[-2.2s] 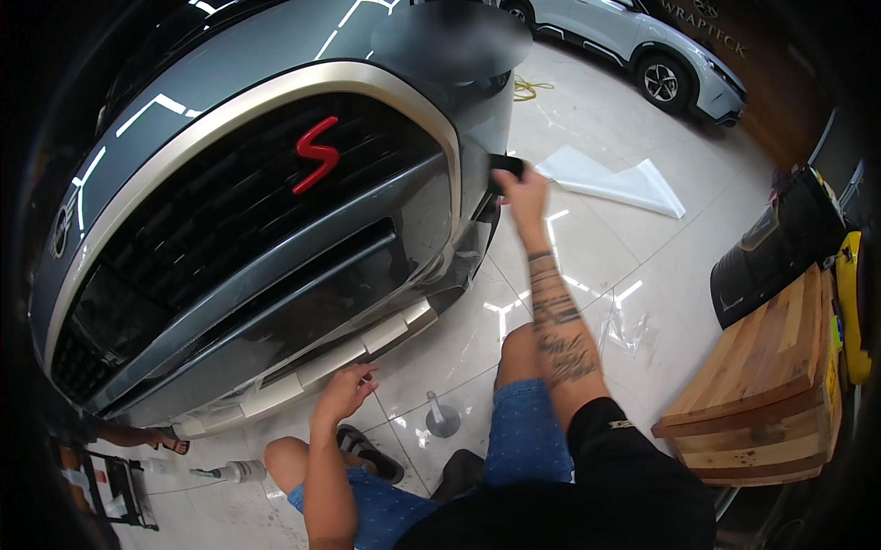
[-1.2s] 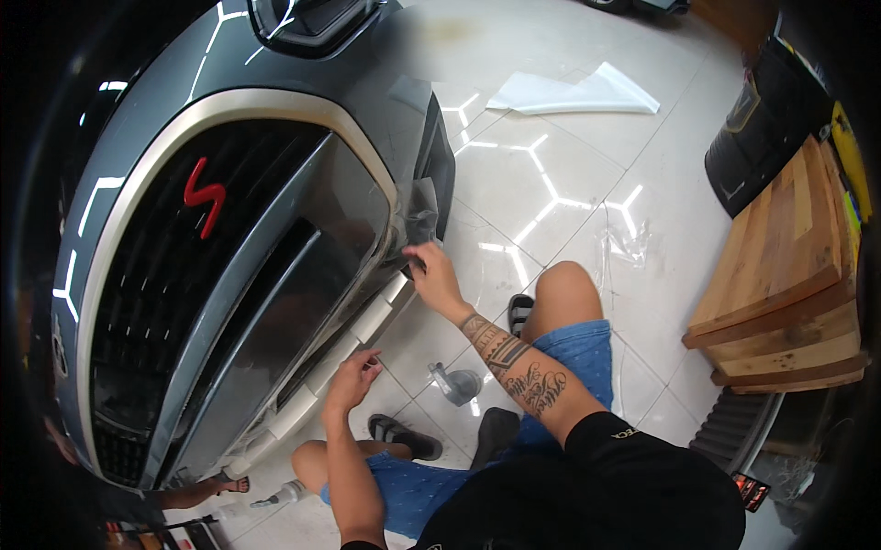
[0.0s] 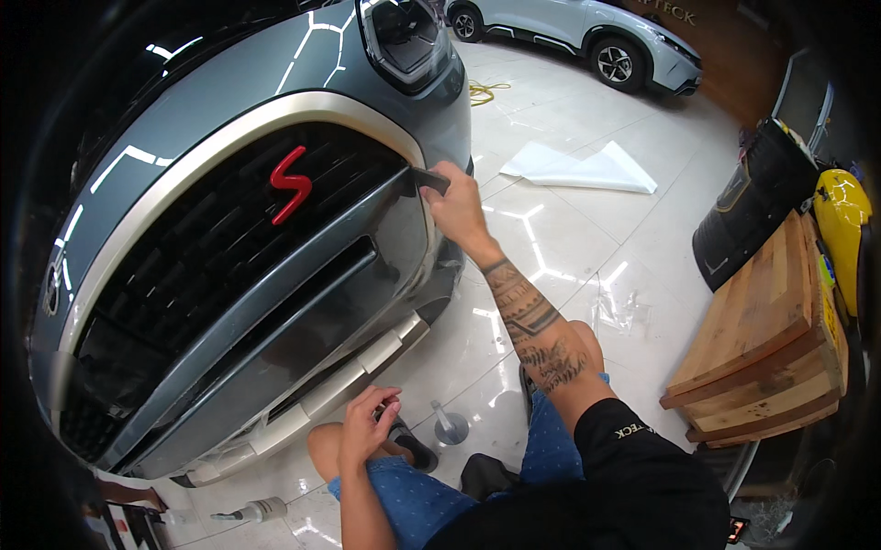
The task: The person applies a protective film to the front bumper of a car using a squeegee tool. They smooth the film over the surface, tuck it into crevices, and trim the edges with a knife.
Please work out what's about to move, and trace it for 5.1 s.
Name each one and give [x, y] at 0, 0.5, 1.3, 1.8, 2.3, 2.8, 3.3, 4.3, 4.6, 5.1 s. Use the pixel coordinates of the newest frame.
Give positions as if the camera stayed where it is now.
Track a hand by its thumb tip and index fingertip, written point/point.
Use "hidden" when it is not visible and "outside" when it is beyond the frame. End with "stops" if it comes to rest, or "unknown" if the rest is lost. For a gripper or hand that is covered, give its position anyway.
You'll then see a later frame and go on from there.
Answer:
black squeegee: [429, 180] [430, 168] [474, 279] [434, 309] [413, 332] [417, 324] [422, 317] [405, 295] [418, 293] [399, 323]
piece of clear protective film: hidden hidden [437, 270] [412, 279] [409, 284] [417, 276] [420, 272] [427, 268] [427, 263] [455, 257]
left hand: [397, 404]/[397, 391] [412, 396]/[414, 383] [409, 333]/[411, 335] [375, 306]/[380, 310] [367, 321]/[373, 319] [374, 321]/[375, 317] [369, 317]/[373, 312] [391, 323]/[387, 312] [413, 353]/[410, 350] [408, 333]/[384, 311]
right hand: [426, 187]/[429, 180] [430, 177]/[433, 164] [457, 282]/[462, 263] [420, 293]/[428, 262] [405, 314]/[401, 312] [398, 310]/[398, 309] [417, 314]/[415, 312] [394, 293]/[398, 292] [407, 287]/[407, 286] [402, 326]/[403, 311]

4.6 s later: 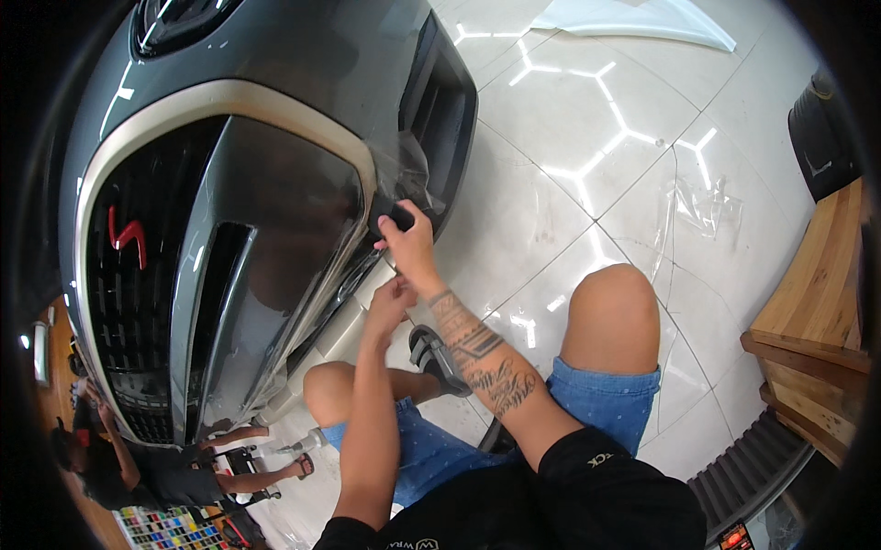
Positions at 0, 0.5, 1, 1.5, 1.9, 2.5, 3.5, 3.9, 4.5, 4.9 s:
black squeegee: [396, 216] [357, 274] [125, 355] [62, 231] [47, 263] [38, 263] [41, 257] [39, 257] [38, 259] [38, 264]
slim utility knife: hidden hidden hidden hidden [411, 163] [366, 162] [355, 163] [355, 171] [362, 175] [369, 178]
piece of clear protective film: [407, 172] [388, 141] stops
left hand: [413, 285]/[415, 277] [356, 292]/[348, 255] [164, 399]/[105, 261] unknown
right hand: [378, 213]/[382, 211] [360, 276]/[357, 258] outside [763, 357]/[780, 319] [428, 175]/[407, 155] [369, 166]/[368, 161] [367, 168]/[368, 160] [371, 178]/[370, 172] [377, 185]/[377, 182] [381, 186]/[381, 184]

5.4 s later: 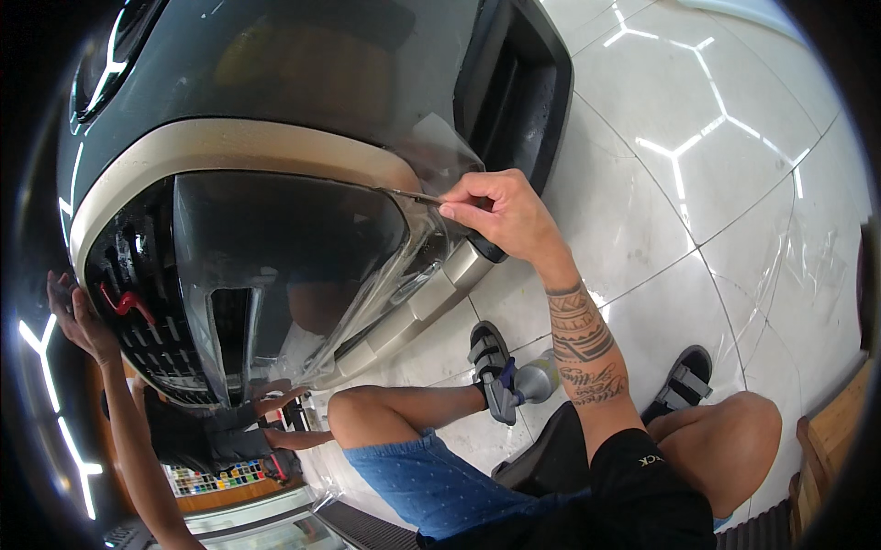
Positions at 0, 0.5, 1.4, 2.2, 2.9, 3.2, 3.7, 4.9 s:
slim utility knife: [431, 198] [437, 209] [433, 231] [431, 246] [420, 256] [417, 257] [414, 265] [491, 234]
left hand: [71, 288]/[52, 275] [72, 289]/[54, 275] [69, 288]/[54, 275] [69, 286]/[53, 273] [64, 281]/[51, 265] [67, 274]/[58, 259] [65, 269]/[48, 267] unknown
right hand: [444, 211]/[452, 206] [447, 222]/[455, 218] [436, 244]/[439, 243] [433, 258]/[432, 262] [422, 270]/[425, 276] [418, 272]/[418, 278] [414, 279]/[416, 288] [474, 248]/[467, 275]

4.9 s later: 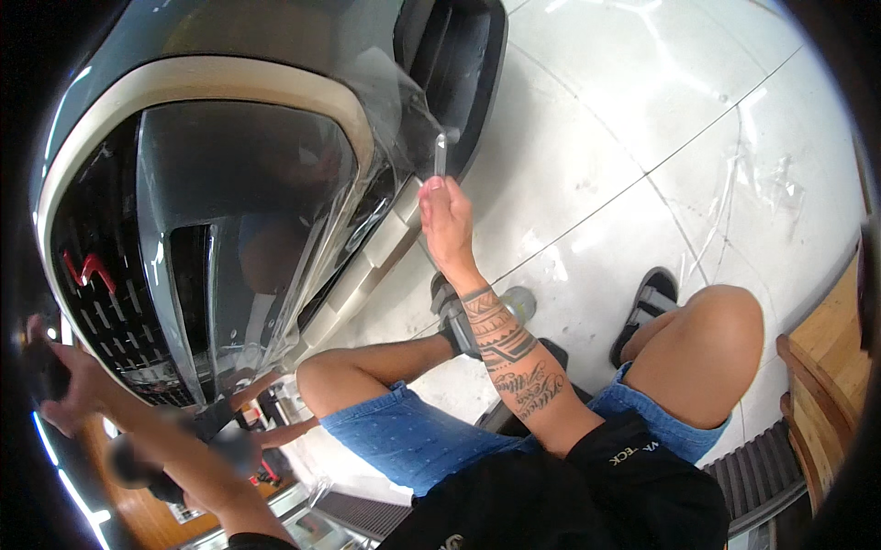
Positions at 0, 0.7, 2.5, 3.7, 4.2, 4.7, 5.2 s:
black squeegee: hidden hidden [432, 375] hidden hidden [348, 474] [184, 151]
slim utility knife: [440, 162] [389, 147] [756, 73] outside hidden hidden hidden
piece of clear protective film: [399, 117] [398, 112] [560, 228] hidden hidden hidden hidden
right hand: [425, 177]/[420, 206] [361, 169]/[378, 167] [721, 92]/[706, 66] unknown

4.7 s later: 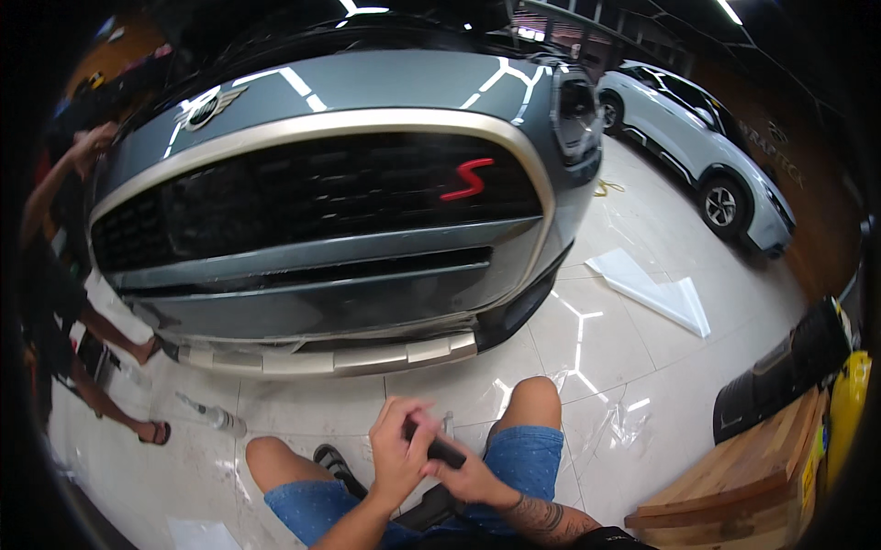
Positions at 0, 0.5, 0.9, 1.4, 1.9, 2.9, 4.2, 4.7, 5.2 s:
black squeegee: [435, 444] [525, 245] [506, 233] [530, 232] [539, 240] [343, 257] [108, 271] [289, 341] [344, 335]
left hand: [440, 423]/[432, 401] [355, 380]/[351, 366] [350, 385]/[348, 370] [346, 397]/[344, 380] [342, 405]/[342, 385] [354, 398]/[352, 376] [279, 392]/[278, 376] [231, 361]/[237, 356] [333, 350]/[329, 323]
right hand: [420, 469]/[418, 422] [511, 260]/[519, 241] [507, 251]/[508, 231] [528, 247]/[529, 228] [545, 246]/[531, 227] [356, 253]/[328, 249] [115, 276]/[115, 271] [294, 339]/[304, 335] [357, 337]/[358, 324]

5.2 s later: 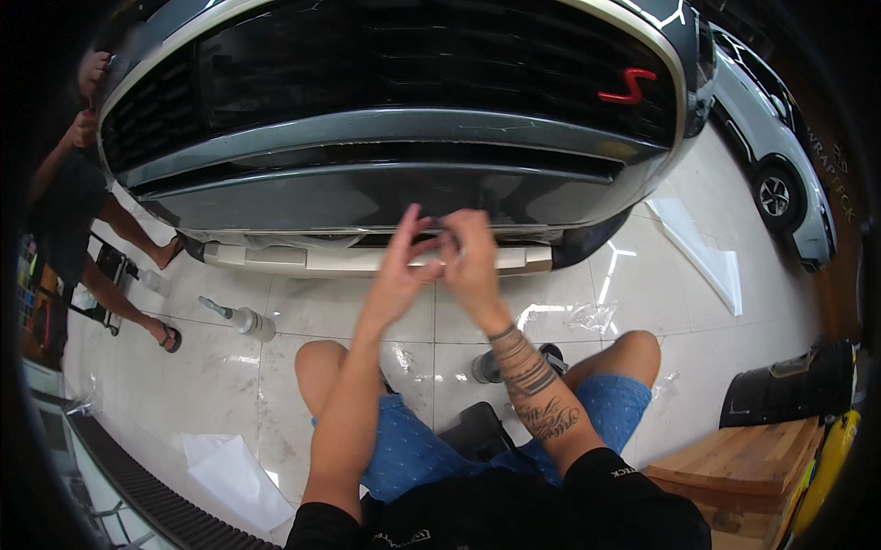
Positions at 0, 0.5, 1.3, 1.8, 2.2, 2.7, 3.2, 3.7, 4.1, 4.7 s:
black squeegee: [438, 231] [540, 194] [574, 231] [586, 225] [596, 220] [609, 214] [599, 204] [610, 181] [610, 202] [602, 202]
left hand: [428, 249]/[419, 214] [379, 233]/[375, 210] [511, 254]/[528, 218] [550, 226]/[588, 179] [549, 221]/[586, 175] [551, 213]/[588, 172] [554, 209]/[585, 163] [577, 228]/[560, 190] [561, 202]/[584, 183] [576, 199]/[590, 179]
right hand: [454, 235]/[458, 219] [549, 205]/[525, 183] [575, 246]/[574, 201] [590, 241]/[598, 182] [588, 242]/[602, 180] [617, 232]/[620, 208] [601, 219]/[605, 191] [598, 206]/[604, 192] [610, 198]/[610, 188] [598, 190]/[606, 187]

